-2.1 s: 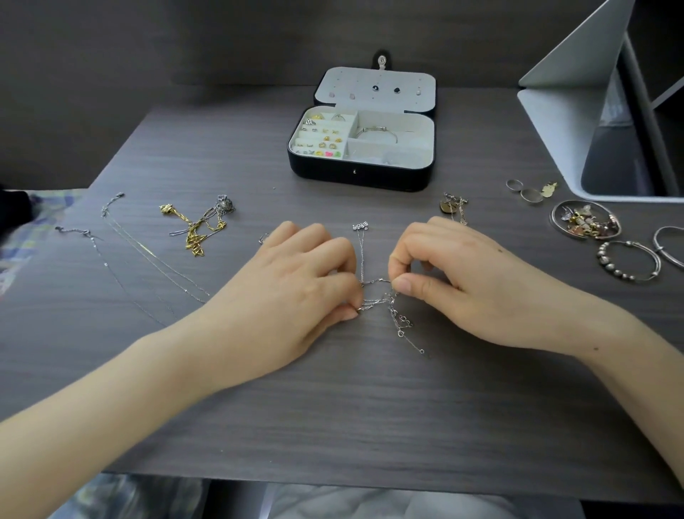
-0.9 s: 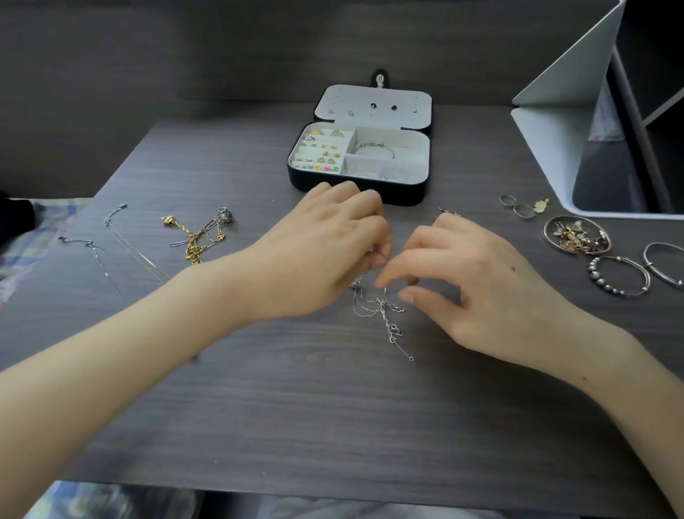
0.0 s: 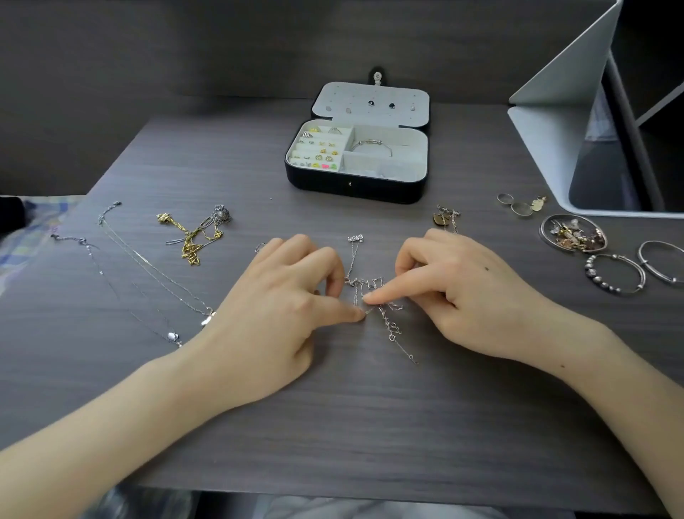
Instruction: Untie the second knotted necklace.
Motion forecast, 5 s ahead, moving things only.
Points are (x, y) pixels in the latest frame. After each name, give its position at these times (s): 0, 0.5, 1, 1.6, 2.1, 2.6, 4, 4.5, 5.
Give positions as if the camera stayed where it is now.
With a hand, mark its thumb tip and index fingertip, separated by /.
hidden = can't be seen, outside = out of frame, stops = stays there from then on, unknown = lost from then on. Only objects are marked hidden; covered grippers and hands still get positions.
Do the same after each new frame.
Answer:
thin silver necklace with small pendant: (372, 303) (358, 305) (360, 314) (370, 312) (368, 310) (371, 311) (379, 314) (372, 317) (378, 312)
silver link necklace with large pendant: (357, 281) (357, 281) (357, 281) (357, 281) (357, 281) (357, 281) (357, 281) (357, 281) (373, 304)
left hand: (301, 311)/(362, 315) (268, 305)/(319, 327) (352, 317)/(348, 320) (360, 315)/(360, 324) (363, 314)/(359, 318) (372, 314)/(371, 318) (384, 331)/(378, 324) (367, 312)/(377, 314) (356, 309)/(369, 319)
right hand: (412, 281)/(364, 297) (438, 267)/(388, 283) (363, 304)/(372, 313) (385, 301)/(392, 312) (387, 293)/(367, 295) (383, 303)/(368, 322) (379, 285)/(386, 311) (380, 316)/(377, 324) (408, 306)/(413, 319)

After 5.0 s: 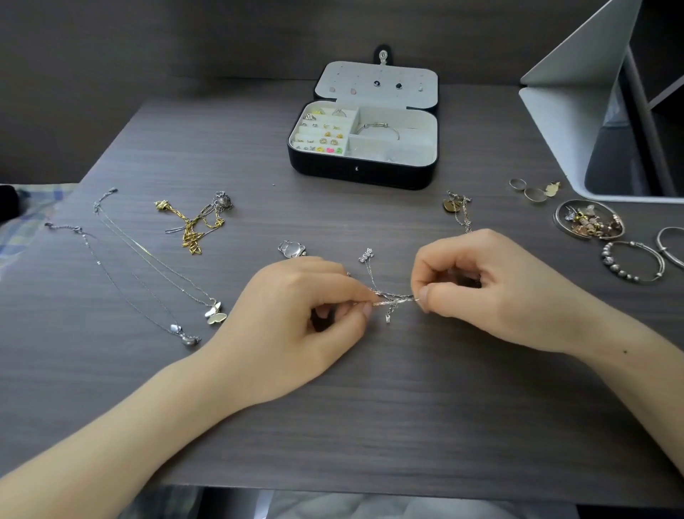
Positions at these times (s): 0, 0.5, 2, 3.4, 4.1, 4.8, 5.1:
thin silver necklace with small pendant: (389, 303) (386, 303) (382, 305) (379, 314) (376, 314) (378, 304) (379, 307)
left hand: (366, 300)/(378, 309) (380, 306)/(383, 321) (377, 307)/(379, 311) (382, 313)/(386, 311) (374, 316)/(368, 327) (367, 304)/(366, 311) (364, 299)/(360, 315)
right hand: (421, 296)/(426, 309) (398, 304)/(400, 317) (402, 305)/(403, 315) (384, 328)/(398, 341) (389, 312)/(389, 326) (398, 305)/(396, 304) (388, 309)/(402, 310)

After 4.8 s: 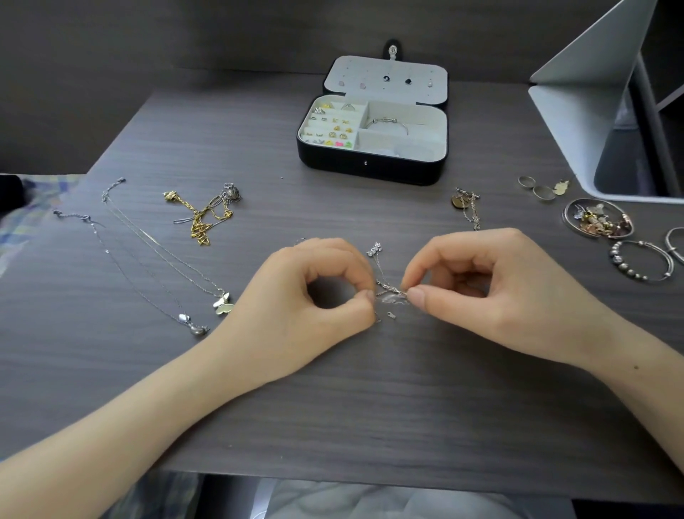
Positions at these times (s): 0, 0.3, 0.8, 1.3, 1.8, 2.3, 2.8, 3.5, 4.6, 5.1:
thin silver necklace with small pendant: (388, 296) (388, 300) (395, 287) (396, 291) (413, 295) (401, 299) (394, 296) (391, 292) (383, 345) (359, 365)
left hand: (378, 296)/(375, 304) (374, 291)/(369, 308) (364, 302)/(356, 311) (375, 291)/(362, 296) (413, 304)/(419, 297) (404, 308)/(401, 311) (394, 295)/(390, 302) (370, 270)/(371, 283) (344, 381)/(362, 390) (260, 356)/(284, 363)
right hand: (408, 298)/(406, 298) (397, 303)/(411, 303) (427, 271)/(422, 282) (431, 271)/(431, 288) (427, 285)/(425, 301) (402, 295)/(400, 302) (402, 297)/(391, 292) (404, 290)/(401, 290) (426, 341)/(408, 326) (296, 298)/(268, 285)

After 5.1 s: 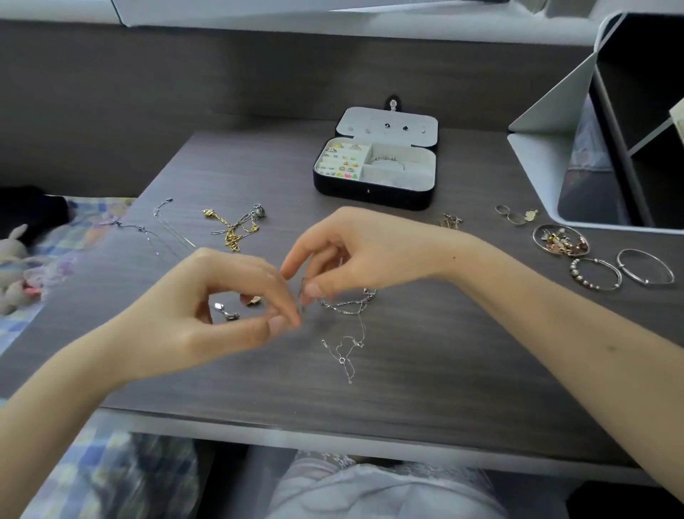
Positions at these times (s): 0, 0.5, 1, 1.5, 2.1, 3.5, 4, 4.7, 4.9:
thin silver necklace with small pendant: (358, 330) (359, 319) (362, 305) (362, 326) (355, 329) (352, 319) (347, 326) (335, 340) (339, 334)
silver link necklace with large pendant: (351, 303) (361, 289) (356, 286) (356, 299) (350, 300) (348, 294) (349, 292) (322, 299) (345, 297)
left hand: (286, 318)/(303, 327) (348, 349)/(358, 324) (349, 357)/(368, 322) (345, 411)/(370, 355) (332, 356)/(339, 331) (338, 352)/(350, 330) (330, 333)/(329, 330) (302, 299)/(319, 289) (313, 298)/(313, 295)
right hand: (310, 290)/(288, 279) (366, 274)/(371, 274) (389, 264)/(392, 270) (393, 297)/(390, 305) (358, 296)/(340, 285) (359, 278)/(356, 279) (361, 302)/(366, 308) (325, 327)/(320, 324) (345, 351)/(350, 351)

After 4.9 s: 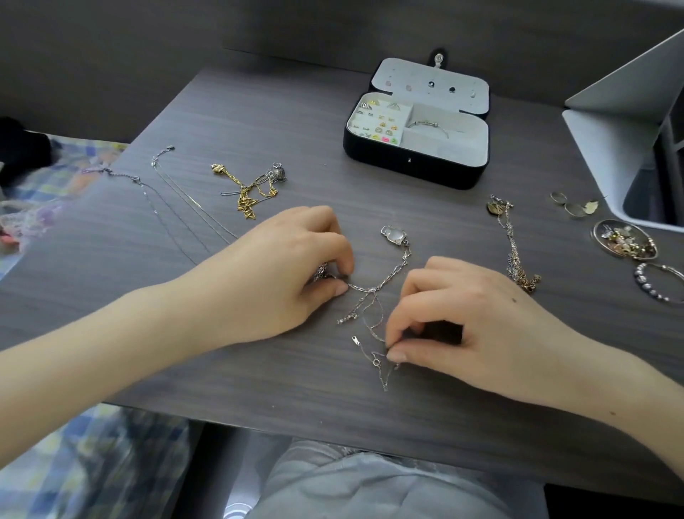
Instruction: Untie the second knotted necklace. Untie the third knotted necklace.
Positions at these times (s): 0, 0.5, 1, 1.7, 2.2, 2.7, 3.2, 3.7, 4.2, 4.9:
thin silver necklace with small pendant: (376, 332) (406, 306) (395, 299) (349, 194) (349, 270) stops
silver link necklace with large pendant: (379, 286) (392, 275) (400, 271) (399, 292) (410, 289) (360, 252) (332, 186) (277, 143) (271, 142) (271, 142)
left hand: (342, 284)/(341, 279) (355, 252)/(349, 263) (373, 260)/(365, 276) (370, 326)/(376, 335) (386, 310)/(394, 315) (323, 235)/(351, 241) (262, 193)/(251, 207) (222, 111)/(222, 115) (300, 210)/(294, 207) (345, 214)/(334, 220)
right hand: (384, 355)/(387, 353) (444, 321)/(452, 330) (425, 339)/(420, 337) (352, 152)/(356, 180) (334, 199)/(316, 198) (379, 273)/(383, 273) (408, 183)/(404, 200) (329, 152)/(329, 150) (311, 201)/(320, 208) (356, 195)/(342, 196)

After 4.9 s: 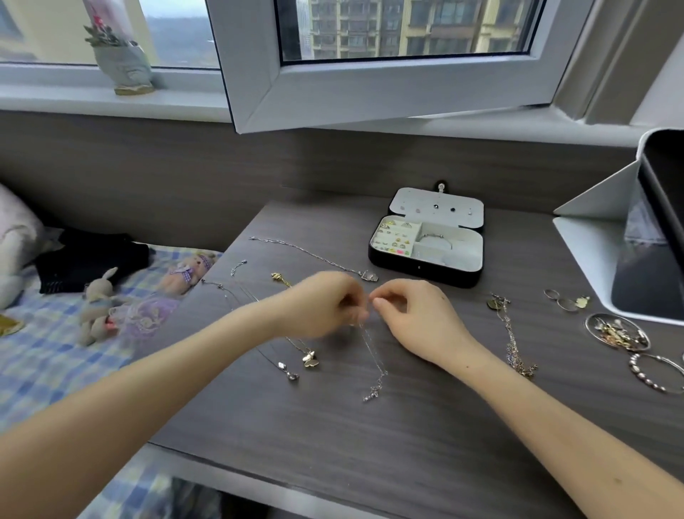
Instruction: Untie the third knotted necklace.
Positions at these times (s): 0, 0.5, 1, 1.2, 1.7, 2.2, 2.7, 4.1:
thin silver necklace with small pendant: (374, 355) (335, 257) (310, 266) stops
tangled gold chain and silver ball necklace: (280, 279) (280, 279) (280, 279) (280, 279) (318, 304) (437, 409) (452, 411) (437, 357)
left hand: (368, 310)/(359, 314) (296, 213)/(302, 225) (261, 236)/(253, 245) (259, 236)/(271, 236) (310, 339)/(328, 308) (399, 426)/(413, 405) (403, 416)/(408, 383) (387, 373)/(384, 374)
right hand: (376, 296)/(365, 296) (350, 294)/(343, 297) (350, 267)/(351, 268) (339, 277)/(345, 273) (347, 306)/(338, 306) (465, 396)/(441, 389) (417, 367)/(424, 366) (468, 376)/(467, 380)

